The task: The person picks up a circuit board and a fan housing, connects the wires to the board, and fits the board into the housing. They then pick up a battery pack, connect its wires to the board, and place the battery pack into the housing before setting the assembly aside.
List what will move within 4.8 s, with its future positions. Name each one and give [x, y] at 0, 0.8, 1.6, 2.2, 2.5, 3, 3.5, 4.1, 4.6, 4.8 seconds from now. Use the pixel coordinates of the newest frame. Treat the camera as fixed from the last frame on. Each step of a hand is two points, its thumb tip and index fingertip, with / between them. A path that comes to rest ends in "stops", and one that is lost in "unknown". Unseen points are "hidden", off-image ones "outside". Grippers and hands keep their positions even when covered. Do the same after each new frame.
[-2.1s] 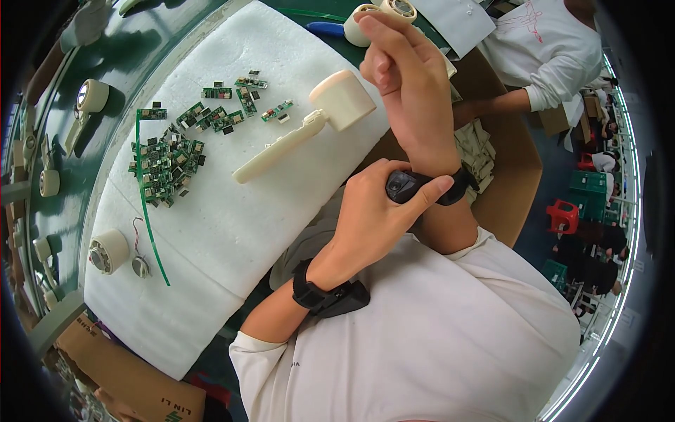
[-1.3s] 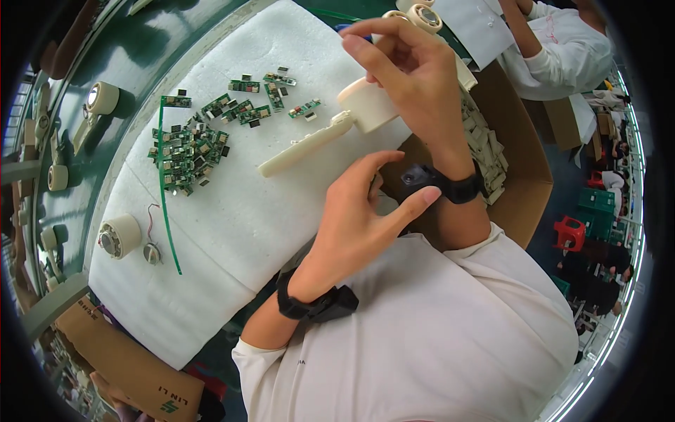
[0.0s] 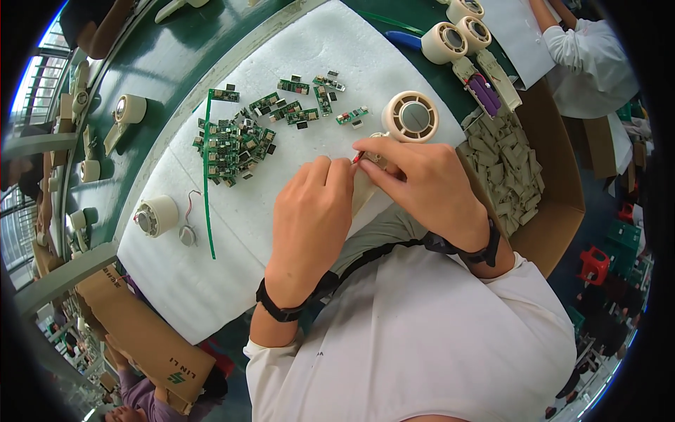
small green circuit board: hidden [351, 177] [372, 171] [383, 164] [374, 160] [369, 167] [375, 165] stops
left hand: [352, 171]/[346, 163] [365, 189]/[355, 153] [363, 190]/[366, 160] [368, 182]/[377, 160] [367, 180]/[367, 151] [368, 184]/[368, 153] [369, 181]/[371, 153] [368, 185]/[372, 156] [368, 183]/[371, 160] [370, 187]/[373, 163]
right hand: [371, 160]/[363, 141] [381, 174]/[379, 163] [386, 179]/[386, 167] [386, 179]/[386, 169] [395, 174]/[390, 158] [391, 180]/[393, 176] [399, 163]/[396, 159] [395, 168]/[394, 162] [387, 174]/[389, 169] [384, 177]/[387, 173]

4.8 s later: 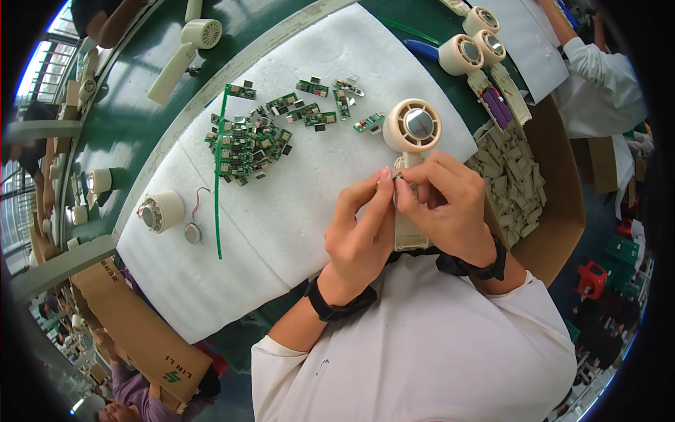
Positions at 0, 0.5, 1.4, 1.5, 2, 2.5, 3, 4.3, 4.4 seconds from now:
cream handheld fan housing: [411, 160] [414, 164] [213, 14] stops
cream handheld fan housing: hidden hidden outside outside [478, 44] [415, 154] [407, 149] [431, 154] [432, 154]
small green circuit board: [395, 177] [400, 182] [195, 20] [195, 20] [195, 20] [195, 20] [195, 20] hidden hidden
small green circuit board: [369, 123] [369, 123] [356, 151] [355, 155] [347, 172] [368, 196] [376, 199] [393, 164] [394, 164]
left hand: [383, 195]/[390, 171] [389, 198]/[398, 177] [383, 153]/[383, 132] [388, 155]/[390, 135] [348, 188]/[345, 171] [377, 198]/[377, 178] [387, 211]/[381, 183] [394, 182]/[393, 152] [394, 182]/[394, 151]
right hand: [399, 185]/[402, 181] [418, 187]/[417, 163] outside outside [539, 3]/[490, 4] [452, 130]/[452, 106] [405, 174]/[395, 141] [417, 174]/[411, 161] [417, 175]/[412, 162]

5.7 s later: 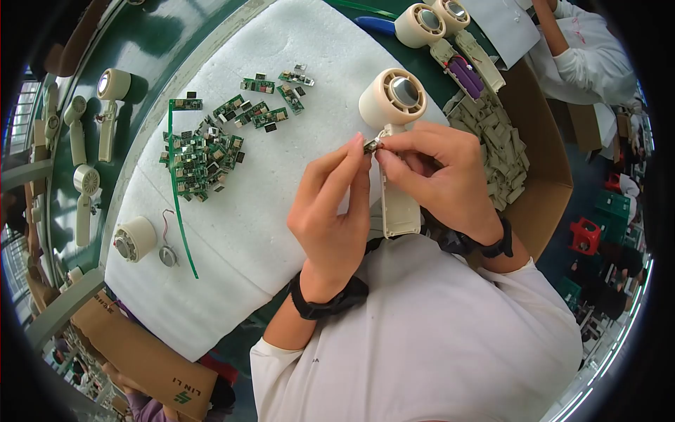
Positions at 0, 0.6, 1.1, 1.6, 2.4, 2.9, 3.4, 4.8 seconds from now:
cream handheld fan housing: [394, 134] [386, 136] [393, 136] [388, 138] outside [145, 14] stops
cream fan housing with purple battery: [441, 50] [441, 50] [441, 50] [441, 50] [443, 52] [444, 53] [372, 105] [366, 111]
small green circuit board: [270, 117] [270, 117] [270, 117] [270, 117] [288, 119] [304, 127] [334, 175] [328, 127]
left hand: [357, 166]/[361, 136] [359, 170]/[357, 137] [361, 175]/[365, 145] [361, 174]/[367, 149] [288, 142]/[285, 115] [298, 136]/[298, 123] [323, 172]/[326, 152] [326, 144]/[324, 116]
right hand: [387, 155]/[385, 147] [393, 150]/[382, 138] [398, 157]/[387, 147] [387, 162]/[378, 156] outside [404, 32]/outside [381, 74]/[354, 27] [348, 133]/[348, 124]

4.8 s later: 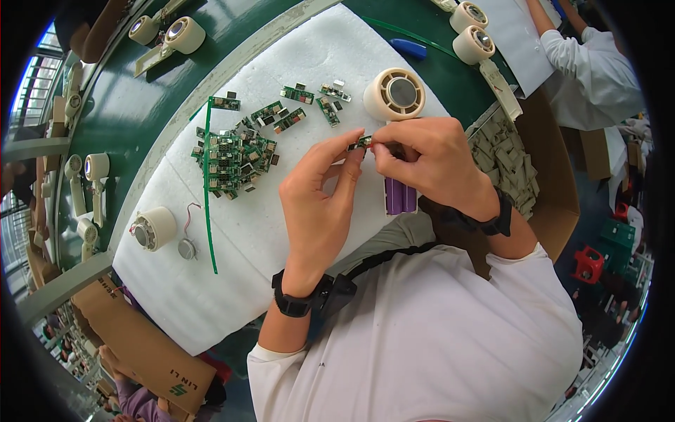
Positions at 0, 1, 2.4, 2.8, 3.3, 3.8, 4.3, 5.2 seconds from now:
cream fan housing with purple battery: [398, 132] [398, 131] [391, 123] [393, 121] [398, 123] [391, 124] [216, 8] [154, 57]
cream handheld fan housing: hidden hidden hidden hidden hidden hidden outside [395, 55]
small green circuit board: [361, 142] [368, 138] [368, 138] [373, 136] [379, 143] [365, 149] hidden hidden
small green circuit board: [289, 120] [289, 120] [289, 120] [289, 120] [289, 120] [289, 120] [316, 136] [369, 171]
left hand: [357, 158]/[357, 131] [367, 154]/[363, 126] [364, 156]/[366, 132] [355, 154]/[367, 127] [367, 163]/[373, 134] [340, 153]/[336, 112] [303, 155]/[299, 110] [371, 184]/[375, 161]
right hand: [378, 149]/[378, 141] [394, 151]/[390, 139] [387, 141]/[384, 131] [390, 139]/[388, 129] [389, 152]/[387, 141] [397, 112]/[384, 65] outside [433, 88]/[427, 110]

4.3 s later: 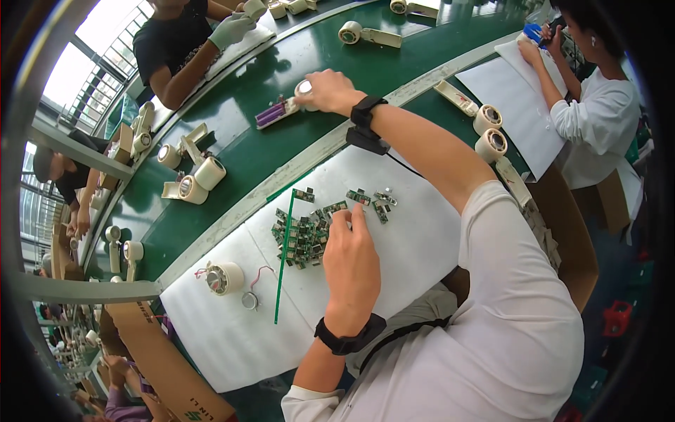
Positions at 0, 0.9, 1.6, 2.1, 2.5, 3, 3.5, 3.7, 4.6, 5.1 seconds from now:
cream fan housing with purple battery: [290, 105] [266, 147] stops
cream handheld fan housing: [366, 35] [427, 168] [439, 233] [441, 231] [440, 233] [440, 230] stops
small green circuit board: [368, 227] [407, 254] [423, 290] [428, 290] [411, 272] [418, 238] [421, 240] [421, 239] [423, 234] [424, 235]
left hand: [356, 242]/[356, 206] [407, 264]/[411, 247] [428, 297]/[433, 282] [429, 299]/[435, 283] [417, 285]/[419, 266] [416, 249]/[418, 228] [410, 252]/[419, 230] [412, 252]/[421, 230] [419, 247]/[420, 225] [420, 247]/[422, 226]
right hand: [293, 92]/[309, 80] [454, 190]/[450, 207] [437, 253]/[426, 242] [432, 245]/[434, 230] [432, 247]/[428, 235] [435, 245]/[427, 237] [431, 249]/[429, 241] [432, 246]/[431, 239] [438, 259]/[429, 248] [438, 243]/[439, 236]

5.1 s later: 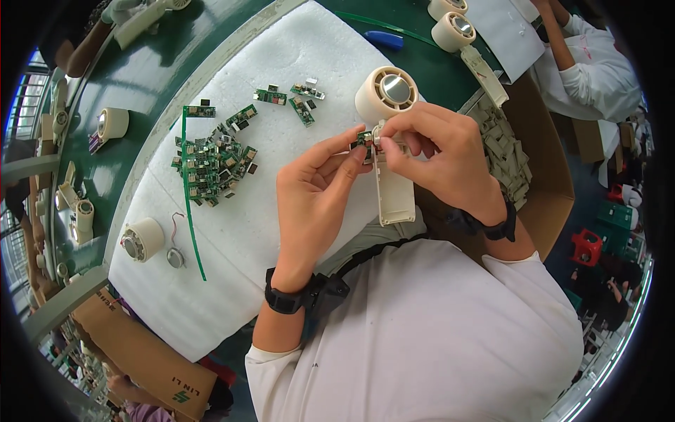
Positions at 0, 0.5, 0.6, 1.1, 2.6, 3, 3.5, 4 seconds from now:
cream handheld fan housing: [388, 132] [386, 137] [386, 135] [390, 131] outside stops
cream handheld fan housing: [468, 53] [468, 53] [468, 53] [468, 53] [468, 53] [468, 67] [371, 153] [365, 150]
small green circuit board: [302, 110] [302, 110] [302, 110] [302, 110] hidden hidden [304, 166] [355, 226]
left hand: [361, 156]/[362, 127] [358, 162]/[360, 129] [358, 162]/[361, 128] [361, 160]/[369, 129] [311, 129]/[307, 111] [304, 151]/[303, 132] [305, 182]/[299, 154] [348, 228]/[362, 209]
right hand: [385, 149]/[385, 141] [385, 143]/[382, 134] [386, 144]/[381, 133] [381, 153]/[378, 146] [468, 66]/[468, 28] [466, 49]/[476, 19] [368, 142]/[377, 90] [358, 182]/[343, 169]

